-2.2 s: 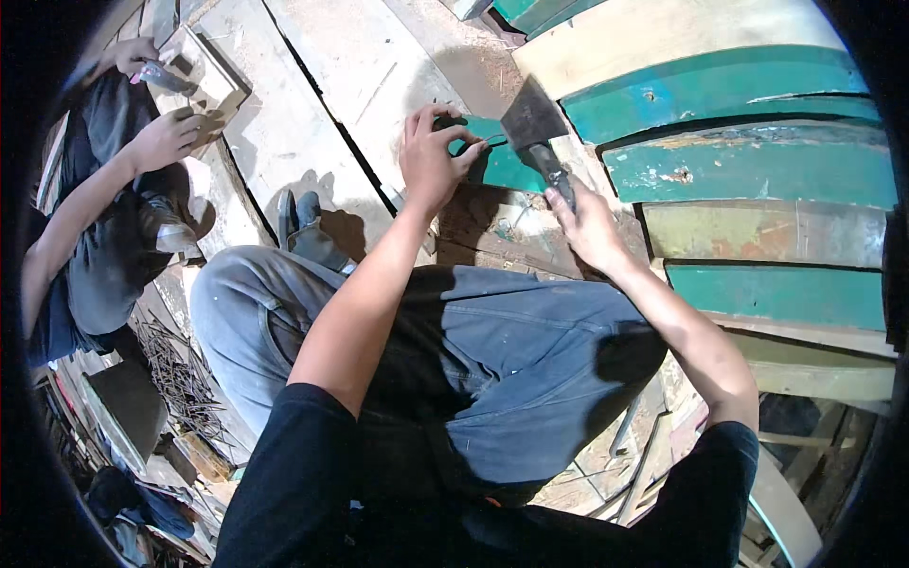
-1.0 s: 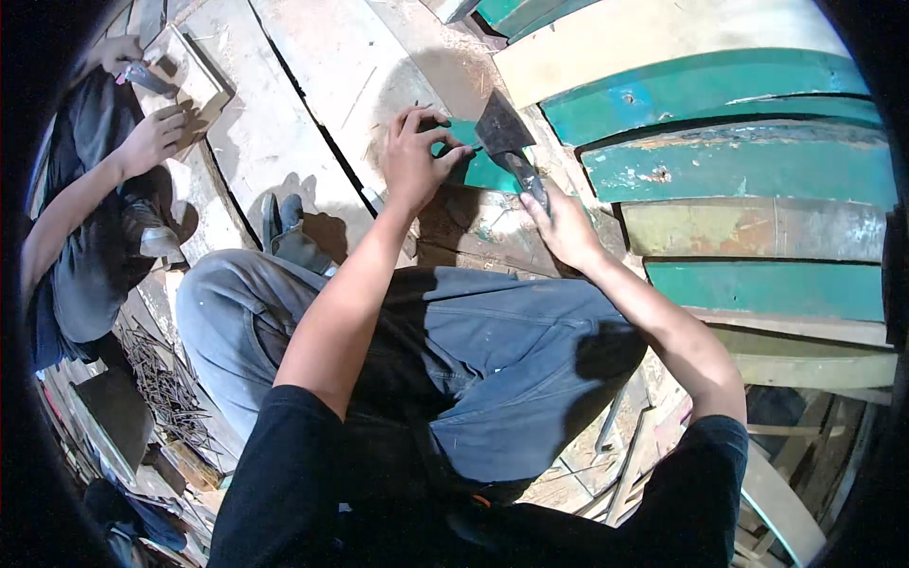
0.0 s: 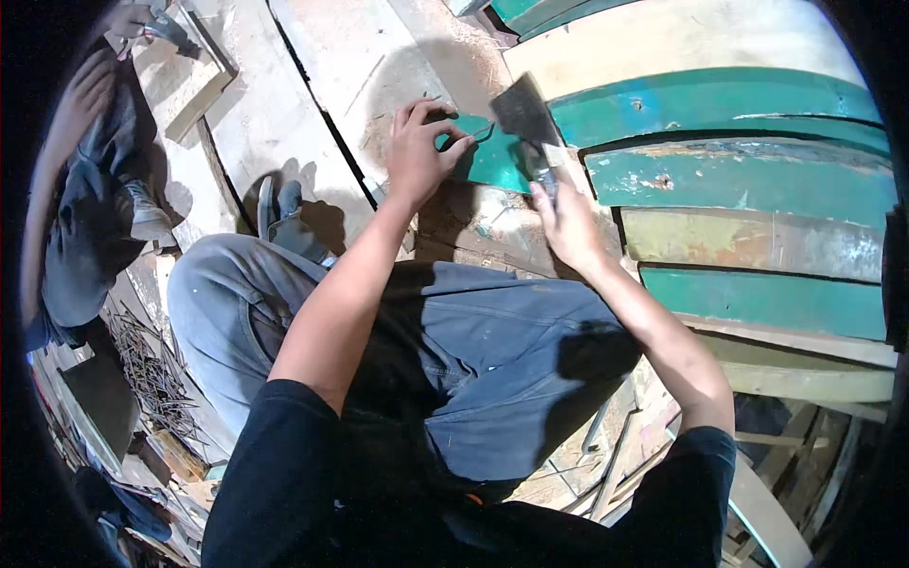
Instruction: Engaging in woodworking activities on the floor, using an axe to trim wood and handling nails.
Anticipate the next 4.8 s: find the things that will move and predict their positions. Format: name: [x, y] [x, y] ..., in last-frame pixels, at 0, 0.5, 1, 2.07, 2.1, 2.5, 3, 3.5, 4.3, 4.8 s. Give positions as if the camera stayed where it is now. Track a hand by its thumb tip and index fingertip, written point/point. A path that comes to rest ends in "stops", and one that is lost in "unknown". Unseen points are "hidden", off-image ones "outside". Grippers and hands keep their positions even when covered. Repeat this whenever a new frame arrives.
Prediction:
short-handled axe: [534, 153] [517, 163] [540, 146] [531, 145] [541, 140] [547, 137] [564, 126] [575, 167] [497, 251] hidden
left hand: [466, 140]/[457, 135] [461, 141]/[454, 136] [460, 140]/[454, 135] [456, 139]/[448, 136] [458, 138]/[450, 136] [459, 137]/[451, 134] [460, 142]/[455, 134] [450, 113]/[483, 109] [405, 254]/[439, 170] [350, 84]/[376, 64]
right hand: [535, 189]/[543, 181] [528, 194]/[539, 184] [536, 175]/[546, 166] [530, 177]/[538, 161] [535, 173]/[543, 156] [537, 171]/[546, 164] [563, 163]/[570, 160] [607, 211]/[640, 191] [504, 276]/[501, 255] unknown

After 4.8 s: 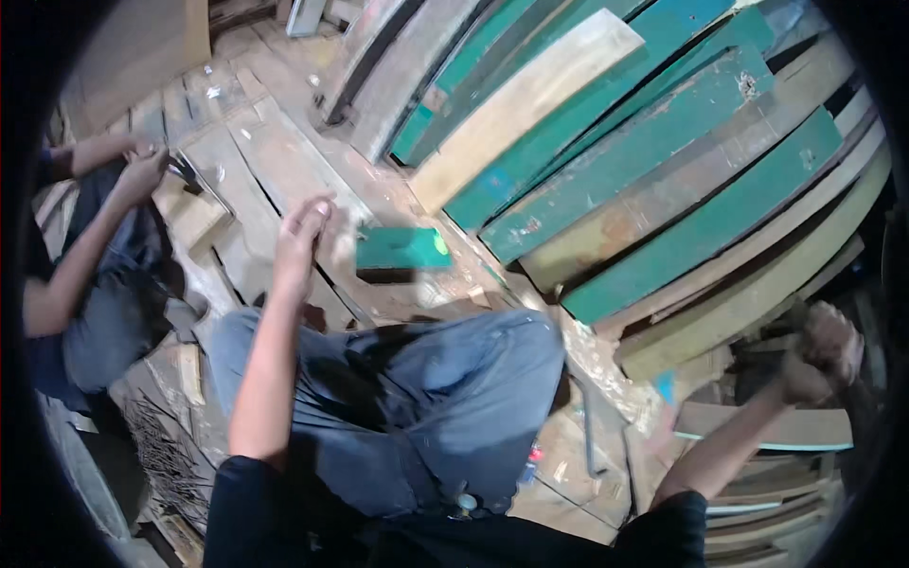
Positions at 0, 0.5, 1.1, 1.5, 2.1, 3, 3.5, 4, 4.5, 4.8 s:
short-handled axe: [831, 355] [793, 426] [434, 253] [577, 277] [540, 286] [537, 285] [488, 246] [432, 260] [434, 262] [473, 247]
green-painted wood block: [402, 251] [402, 251] [402, 251] [402, 251] [411, 250] [432, 216] [386, 218] [372, 220] [363, 232] [366, 227]
bent nail: [405, 244] [405, 244] [405, 244] [405, 244] hidden hidden hidden hidden hidden [321, 222]
left hand: [322, 203]/[331, 193] [314, 198]/[327, 189] [315, 198]/[328, 196] [357, 244]/[364, 238] [397, 244]/[393, 224] [410, 237]/[401, 176] [385, 253]/[365, 192] [392, 252]/[369, 189] [356, 252]/[358, 205] [306, 237]/[309, 215]
right hand: [840, 350]/[823, 362] [818, 400]/[802, 360] [422, 262]/[426, 285] [553, 252]/[536, 281] [557, 273]/[534, 294] [547, 269]/[533, 293] [470, 261]/[476, 285] [418, 288]/[433, 308] [416, 284]/[430, 307] [439, 263]/[441, 284]

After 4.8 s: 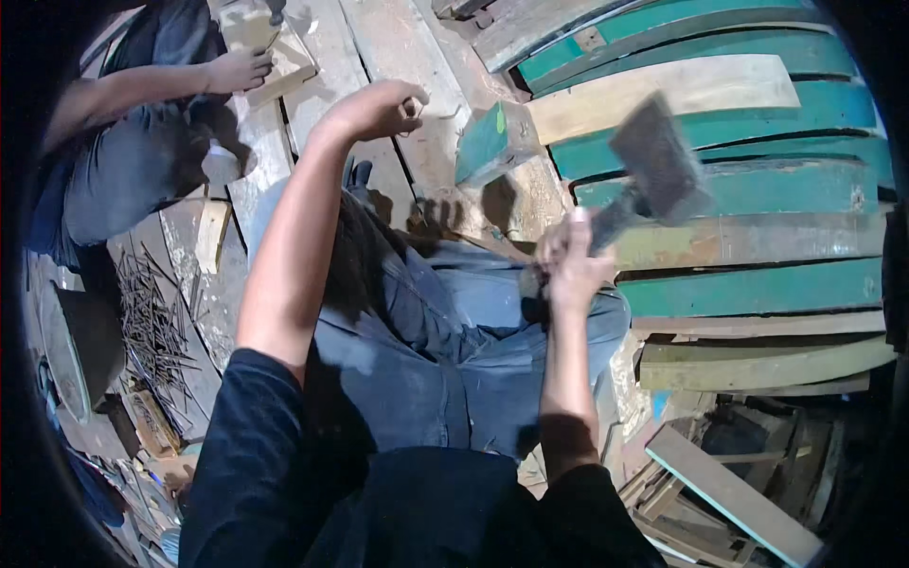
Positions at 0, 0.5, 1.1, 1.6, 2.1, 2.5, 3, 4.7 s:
short-handled axe: [618, 213] [550, 212] [565, 202] [736, 322] [548, 198] [557, 193] [820, 446] [693, 349]
left hand: [413, 123]/[425, 101] [418, 116]/[428, 100] [422, 124]/[435, 107] [411, 123]/[422, 105] [412, 119]/[422, 115] [409, 125]/[423, 114] [418, 123]/[431, 110] [428, 167]/[438, 155]
right hand: [578, 212]/[567, 233] [521, 223]/[519, 247] [536, 210]/[534, 234] [694, 246]/[647, 259] [518, 207]/[519, 232] [526, 198]/[527, 221] [847, 427]/[830, 393] [700, 289]/[663, 300]

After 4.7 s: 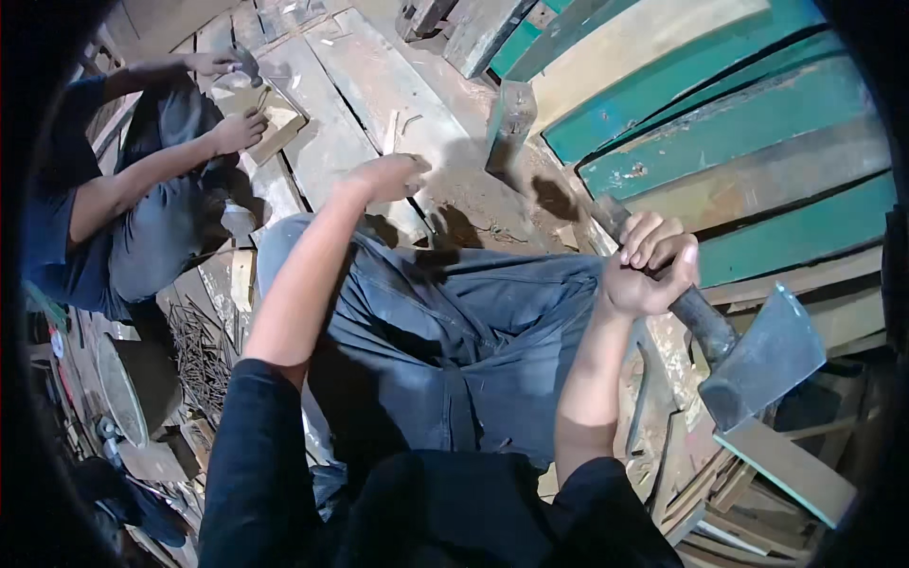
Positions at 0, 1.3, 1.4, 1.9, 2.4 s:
short-handled axe: [703, 319] [580, 222] [596, 222] [645, 417] [581, 478]
green-painted wood block: [510, 128] [501, 132] [487, 124] [468, 134] [463, 136]
left hand: [417, 183]/[426, 170] [493, 130]/[497, 87] [476, 130]/[480, 85] [446, 155]/[441, 101] [447, 150]/[439, 99]
right hand: [697, 245]/[658, 267] [579, 201]/[577, 214] [601, 202]/[600, 214] [626, 423]/[625, 424] [565, 497]/[574, 498]

